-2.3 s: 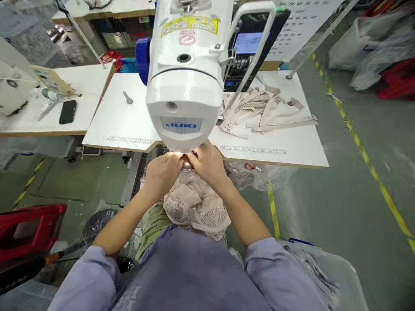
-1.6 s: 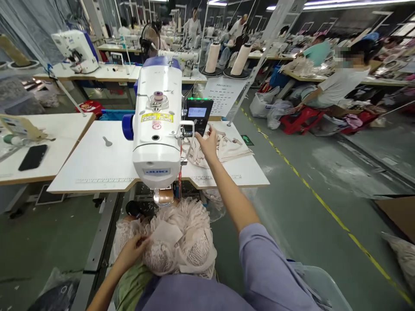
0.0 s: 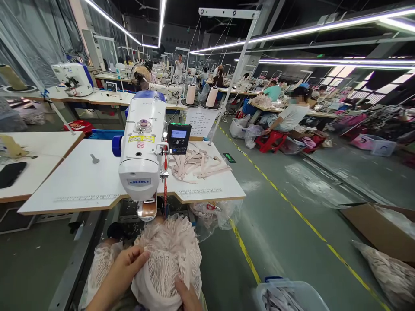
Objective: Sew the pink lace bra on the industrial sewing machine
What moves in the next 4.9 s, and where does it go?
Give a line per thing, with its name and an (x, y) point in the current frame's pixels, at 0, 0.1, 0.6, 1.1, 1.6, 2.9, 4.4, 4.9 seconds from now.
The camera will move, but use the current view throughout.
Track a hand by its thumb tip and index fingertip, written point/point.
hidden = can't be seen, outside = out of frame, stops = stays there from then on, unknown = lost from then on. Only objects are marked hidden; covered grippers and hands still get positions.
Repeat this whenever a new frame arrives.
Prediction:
pink lace bra: (166, 266) (166, 270) (157, 261) (151, 229) (151, 227) hidden (153, 223) (154, 227)
left hand: (149, 250)/(140, 265) (148, 247)/(141, 261) (162, 244)/(158, 258) (144, 209)/(140, 213) (140, 205)/(139, 208) (173, 265)/(182, 243) unknown
right hand: (174, 279)/(156, 293) (172, 288)/outside (162, 259)/(159, 234) (157, 209)/(167, 210) (158, 206)/(164, 207) unknown

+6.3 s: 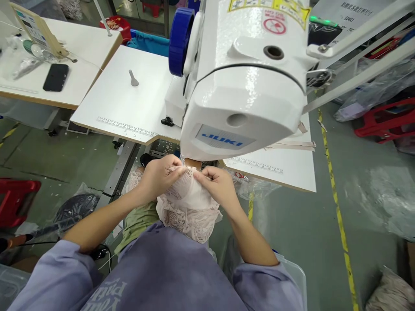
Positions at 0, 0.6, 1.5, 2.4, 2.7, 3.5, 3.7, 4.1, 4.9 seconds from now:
pink lace bra: (188, 190) (185, 183) (181, 178) (184, 207) (186, 210) stops
pink lace bra: (142, 189) (142, 189) (142, 189) (139, 190) (131, 190) (186, 246) (199, 238) (195, 230) (195, 183)
left hand: (184, 168)/(178, 171) (178, 155)/(177, 157) (165, 188)/(164, 173) (141, 187)/(136, 191) (135, 184)/(134, 192) (173, 195)/(168, 202) (189, 205)/(170, 208) (197, 199)/(183, 207) (183, 157)/(178, 161)
right hand: (194, 173)/(203, 184) (194, 163)/(193, 160) (204, 169)/(209, 179) (189, 208)/(195, 190) (182, 219)/(183, 201) (190, 258)/(195, 249) (219, 246)/(217, 231) (195, 201)/(197, 202) (201, 161)/(206, 172)

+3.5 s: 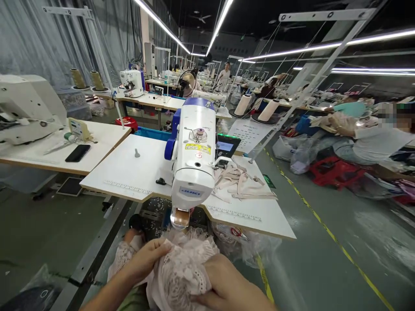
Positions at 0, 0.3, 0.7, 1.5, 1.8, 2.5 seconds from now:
pink lace bra: (184, 275) (191, 275) (189, 278) (187, 238) (184, 240) (188, 241)
left hand: (171, 243)/(166, 255) (185, 253)/(168, 260) (191, 247)/(180, 257) (178, 209)/(174, 212) stops
right hand: (188, 303)/(193, 298) (217, 304)/(214, 285) (189, 249)/(192, 254) (192, 212)/(197, 223) (195, 225)/(189, 218) (209, 249)/(206, 257)

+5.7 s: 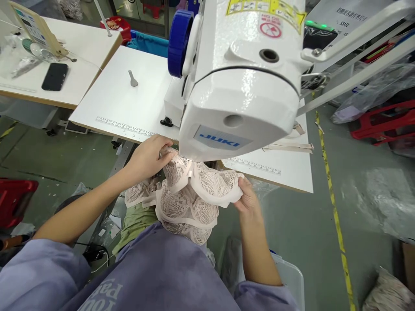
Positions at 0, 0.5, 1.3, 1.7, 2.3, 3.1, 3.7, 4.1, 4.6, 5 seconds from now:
pink lace bra: (201, 180) (184, 199) (185, 177) (184, 175) (185, 179) (174, 207) hidden hidden hidden hidden
pink lace bra: (141, 193) (141, 193) (141, 193) (141, 193) (141, 193) (126, 197) (225, 259) (234, 282) (222, 243) (204, 189)
left hand: (171, 154)/(171, 152) (187, 179)/(177, 185) (178, 154)/(176, 156) (171, 156)/(167, 147) (164, 185)/(169, 174) (130, 188)/(130, 195) (164, 192)/(165, 188) (197, 201)/(186, 207) (204, 207)/(200, 210) (189, 168)/(175, 174)
right hand: (237, 178)/(231, 176) (192, 182)/(190, 189) (194, 165)/(193, 164) (197, 164)/(206, 175) (202, 169)/(204, 177) (185, 202)/(185, 194) (165, 239)/(193, 234) (215, 245)/(239, 250) (208, 219)/(214, 183) (198, 172)/(203, 183)

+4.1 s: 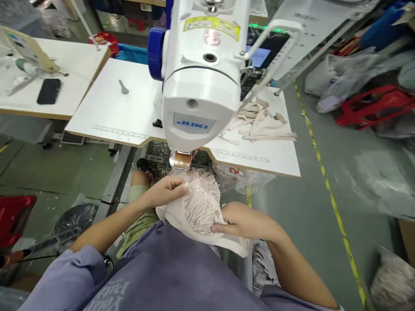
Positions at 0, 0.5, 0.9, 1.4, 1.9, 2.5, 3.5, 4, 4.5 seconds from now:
pink lace bra: (198, 212) (193, 205) (182, 181) (183, 176) (180, 176) (190, 182) (180, 171) stops
small black thread snips: hidden (186, 191) hidden hidden hidden (161, 158) hidden hidden hidden
left hand: (190, 190)/(181, 197) (197, 195)/(194, 198) (181, 161)/(169, 168) (173, 152)/(170, 156) (167, 152)/(165, 154) (168, 158)/(170, 155) (173, 153)/(168, 154) unknown
right hand: (210, 228)/(232, 231) (202, 205)/(205, 174) (189, 164)/(195, 175) (186, 157)/(196, 166) (186, 196)/(183, 195) (212, 193)/(206, 196) (188, 160)/(187, 160) (187, 157)/(192, 159) (202, 165)/(193, 165)

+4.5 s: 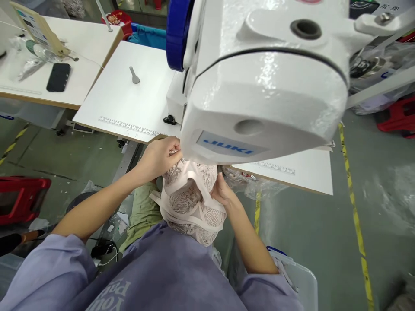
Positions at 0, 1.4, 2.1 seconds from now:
pink lace bra: (191, 180) (187, 187) (188, 183)
left hand: (181, 154)/(174, 155) (184, 163)/(180, 167) (180, 155)/(179, 157)
right hand: (215, 173)/(204, 169) (197, 171)/(212, 183) (198, 166)/(197, 165)

